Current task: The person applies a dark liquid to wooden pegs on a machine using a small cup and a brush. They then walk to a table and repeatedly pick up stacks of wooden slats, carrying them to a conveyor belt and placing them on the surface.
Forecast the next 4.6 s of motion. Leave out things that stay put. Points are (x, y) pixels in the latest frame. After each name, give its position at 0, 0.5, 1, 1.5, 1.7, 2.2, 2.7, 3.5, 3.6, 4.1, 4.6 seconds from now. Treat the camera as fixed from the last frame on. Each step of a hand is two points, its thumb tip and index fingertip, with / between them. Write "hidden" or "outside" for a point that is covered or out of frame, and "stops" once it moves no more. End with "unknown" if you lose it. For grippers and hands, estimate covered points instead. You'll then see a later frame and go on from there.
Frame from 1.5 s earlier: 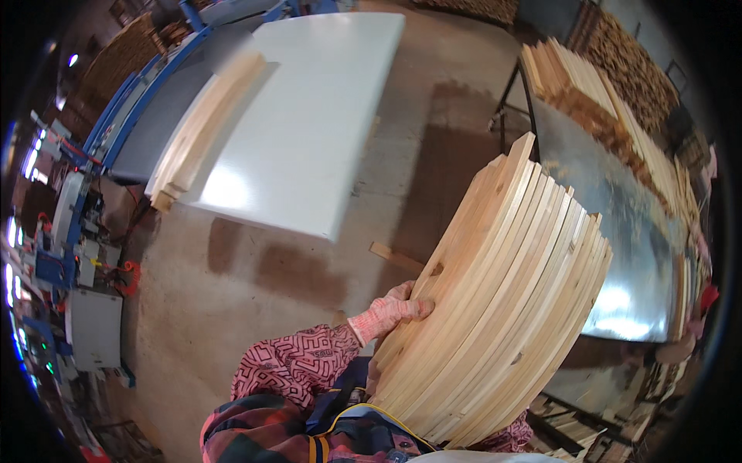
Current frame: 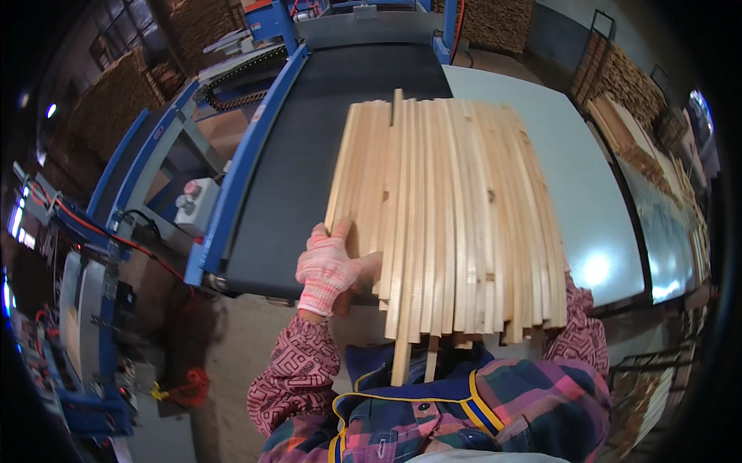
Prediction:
large stack of wooden slats: (446, 220) (323, 213) (327, 210) (390, 204) (385, 199) (369, 206) (355, 215) (342, 213) (356, 204) stops
left hand: (370, 261)/(338, 223) (266, 221)/(271, 219) (275, 206)/(287, 209) (373, 211)/(357, 185) (388, 196)/(368, 176) (385, 202)/(364, 187) (351, 213)/(343, 198) (223, 216)/(217, 207) (211, 211)/(200, 202) (202, 215)/(186, 205) (203, 223)/(189, 213)
right hand: (521, 230)/(506, 226) (424, 209)/(428, 204) (402, 182)/(393, 177) (524, 224)/(498, 190) (506, 194)/(500, 187) (443, 195)/(448, 172) (488, 219)/(490, 195) (445, 212)/(454, 214) (445, 216)/(456, 221) (450, 227)/(459, 232) (479, 251)/(492, 239)

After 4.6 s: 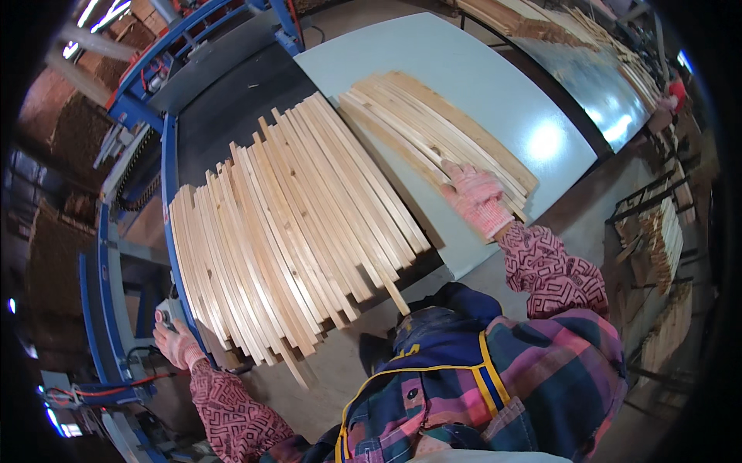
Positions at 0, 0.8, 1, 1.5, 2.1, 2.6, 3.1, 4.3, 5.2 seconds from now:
small bundle of wooden slats: (438, 145) (467, 288) (460, 275) (490, 295) (524, 254) stops
single wooden slat: hidden hidden hidden (523, 211) (523, 211) (523, 211) (521, 211) (599, 177) (550, 229)
left hand: (177, 325)/(159, 324) (468, 316)/(441, 303) (454, 303)/(425, 288) (449, 328)/(437, 310) (558, 283)/(547, 276) (548, 238)/(537, 238) (502, 221)/(501, 207) (604, 203)/(598, 189) (524, 266)/(504, 254)
right hand: (444, 191)/(450, 172) (501, 296)/(502, 262) (489, 285)/(489, 260) (523, 315)/(514, 294) (595, 279)/(591, 275) (566, 268)/(563, 266) (555, 250)/(549, 246) (607, 222)/(601, 223) (594, 243)/(588, 241)

